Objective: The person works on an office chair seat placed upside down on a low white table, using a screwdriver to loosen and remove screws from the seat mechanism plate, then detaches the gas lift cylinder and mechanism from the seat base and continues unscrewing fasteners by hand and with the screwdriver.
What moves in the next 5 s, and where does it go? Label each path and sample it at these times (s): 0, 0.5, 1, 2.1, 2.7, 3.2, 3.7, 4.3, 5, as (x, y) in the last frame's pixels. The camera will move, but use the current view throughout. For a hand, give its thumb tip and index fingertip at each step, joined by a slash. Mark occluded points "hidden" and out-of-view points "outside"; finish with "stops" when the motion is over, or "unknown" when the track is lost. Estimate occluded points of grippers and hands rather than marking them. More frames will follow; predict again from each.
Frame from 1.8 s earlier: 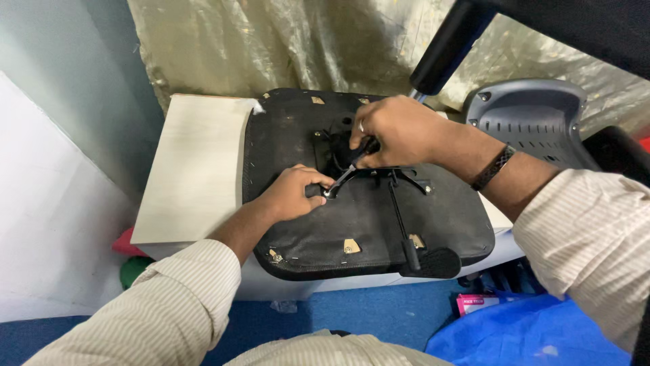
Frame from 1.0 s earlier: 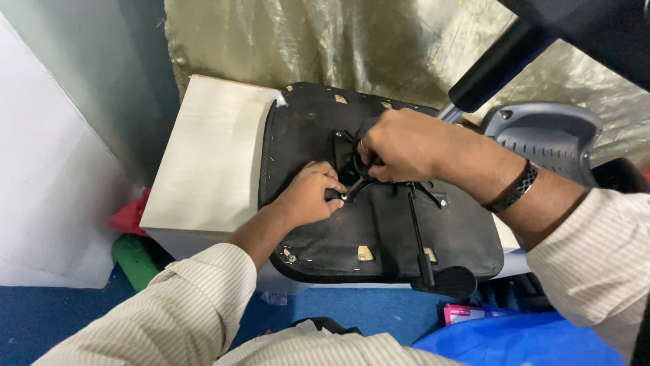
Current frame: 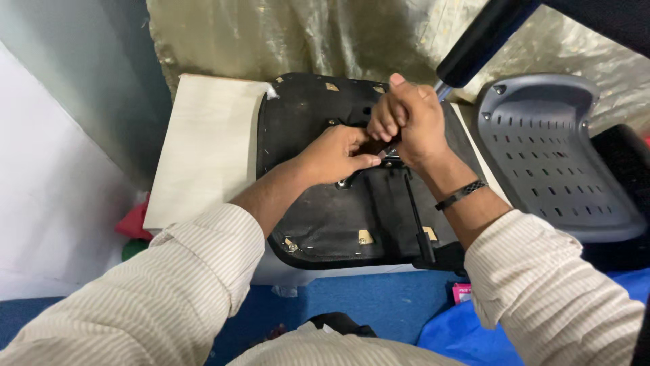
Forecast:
black-handled screwdriver: (386, 147) (374, 152) (378, 148) (389, 152) (419, 244) (500, 246) (544, 195) (542, 254) (500, 262)
black office chair seat with gas lift and base: (374, 173) (374, 173) (374, 173) (374, 173) (387, 172) (391, 169) (426, 184) (422, 176) (493, 196)
left hand: (380, 163)/(386, 149) (376, 173)/(375, 159) (386, 166)/(373, 149) (343, 168)/(343, 140) (385, 143)/(368, 111) (388, 149)/(354, 100) (454, 148)/(439, 102) (414, 70)/(391, 50) (432, 89)/(426, 74)
right hand: (402, 75)/(410, 121) (403, 80)/(406, 124) (416, 73)/(410, 110) (397, 99)/(394, 133) (409, 213)/(417, 228) (472, 179)/(480, 197) (567, 159)/(580, 157) (515, 220)/(509, 198) (506, 277)/(488, 239)

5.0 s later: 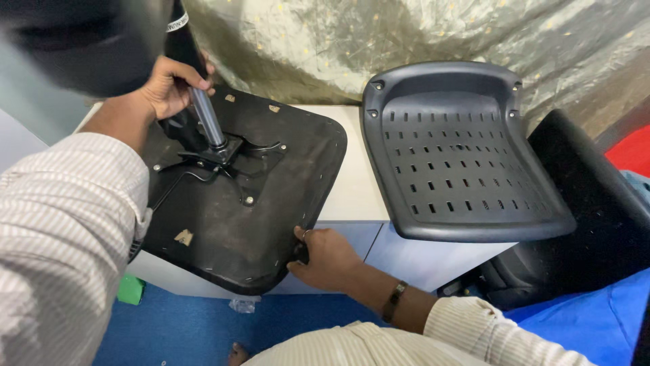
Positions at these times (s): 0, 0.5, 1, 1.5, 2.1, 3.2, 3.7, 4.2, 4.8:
black-handled screwdriver: (302, 252) (247, 279) (253, 209) (271, 108) (272, 116) (252, 112) stops
black office chair seat with gas lift and base: (221, 175) (219, 168) (190, 168) (176, 169) stops
small silver screw: (283, 147) (283, 147) (283, 147) (283, 147) (277, 167) (251, 169) (256, 167) stops
left hand: (203, 76)/(202, 63) (205, 53)/(190, 44) (204, 80)/(164, 53) (257, 147)/(264, 135) (277, 154)/(278, 146) (267, 123)/(258, 101) (262, 125)/(256, 111) (266, 128)/(253, 115) (269, 137)/(260, 128)
right hand: (294, 266)/(302, 228) (242, 292)/(248, 266) (226, 198)/(223, 174) (264, 84)/(277, 59) (258, 104)/(257, 61) (240, 102)/(244, 70) (254, 117)/(235, 87) (248, 116)/(250, 99) (241, 104)/(245, 86)

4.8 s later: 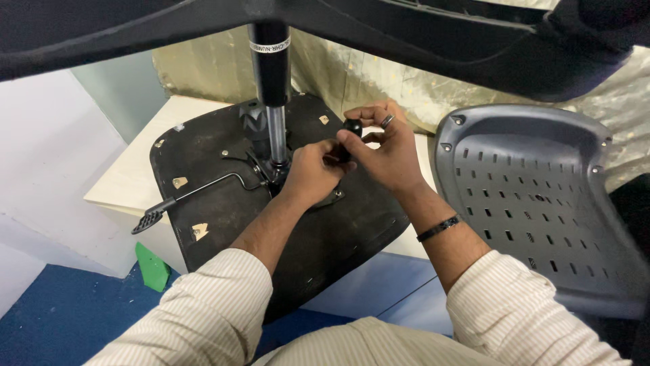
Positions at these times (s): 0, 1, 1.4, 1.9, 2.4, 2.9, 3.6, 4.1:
left hand: (356, 166)/(346, 155) (354, 165)/(345, 151) (351, 166)/(345, 153) (347, 168)/(349, 145) (346, 172)/(342, 153) (352, 162)/(349, 139) (352, 163)/(341, 150) (352, 156)/(343, 136)

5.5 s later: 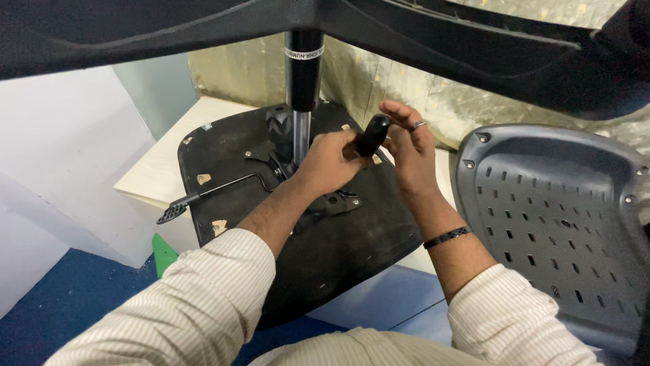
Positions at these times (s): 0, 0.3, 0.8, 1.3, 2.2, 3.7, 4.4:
black-handled screwdriver: (366, 145) (329, 157) (315, 194) (320, 197) (363, 203) (476, 217) (464, 214)
small silver screw: (355, 201) (355, 201) (349, 204) (344, 201) (390, 201) (527, 225) (526, 218)
left hand: (370, 161)/(367, 147) (336, 157)/(330, 153) (323, 195)/(319, 190) (326, 203)/(320, 194) (383, 199)/(370, 214) (496, 228)/(485, 224) (479, 227)/(472, 210)
right hand: (397, 131)/(387, 111) (363, 190)/(372, 190) (355, 205)/(362, 200) (346, 202)/(357, 190) (386, 204)/(394, 200) (512, 222)/(510, 224) (509, 205)/(505, 203)

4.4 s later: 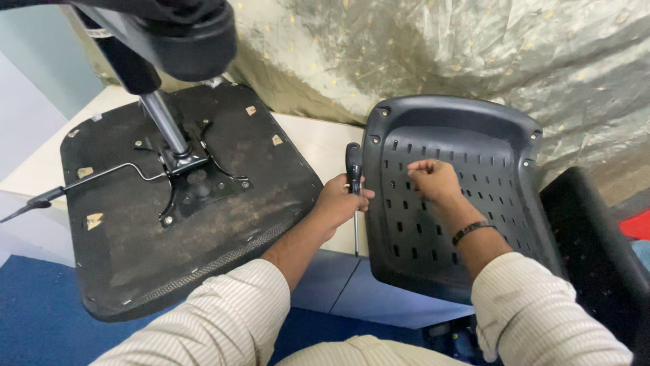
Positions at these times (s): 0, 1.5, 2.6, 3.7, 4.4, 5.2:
black-handled screwdriver: (354, 186) (145, 159) (135, 167) (127, 163) stops
small silver screw: (169, 220) (182, 208) (156, 216) (163, 211) (169, 213) (174, 209)
left hand: (366, 199)/(365, 182) (169, 194)/(182, 190) (158, 182)/(146, 171) (157, 181)/(144, 168) (157, 186)/(152, 171) (150, 179)/(148, 167)
right hand: (411, 173)/(408, 171) (105, 159)/(91, 112) (116, 149)/(114, 129) (92, 154)/(78, 128) (98, 148)/(88, 131) (102, 142)/(85, 127)

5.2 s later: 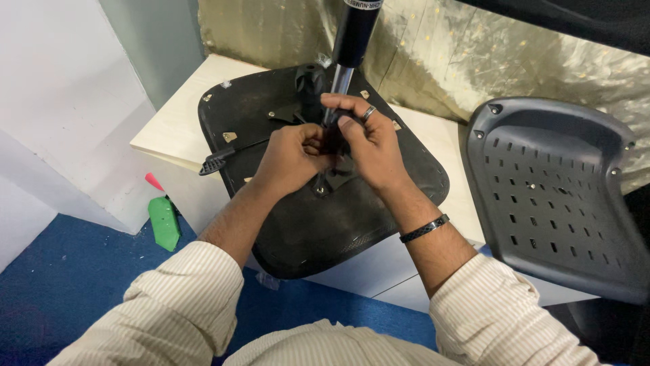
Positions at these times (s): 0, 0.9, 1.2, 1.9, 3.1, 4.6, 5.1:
black-handled screwdriver: (332, 140) (333, 140) (336, 142) (341, 145) (352, 141) (372, 173) (358, 188)
left hand: (333, 158)/(330, 146) (339, 153)/(330, 137) (341, 160)/(334, 148) (326, 171)/(327, 156) (324, 171)/(314, 177) (303, 160)/(314, 161) (265, 137)/(287, 144)
right hand: (341, 119)/(328, 103) (329, 117)/(329, 102) (338, 116)/(331, 103) (351, 120)/(342, 102) (359, 120)/(368, 88) (381, 174)/(387, 166) (371, 190)/(384, 196)

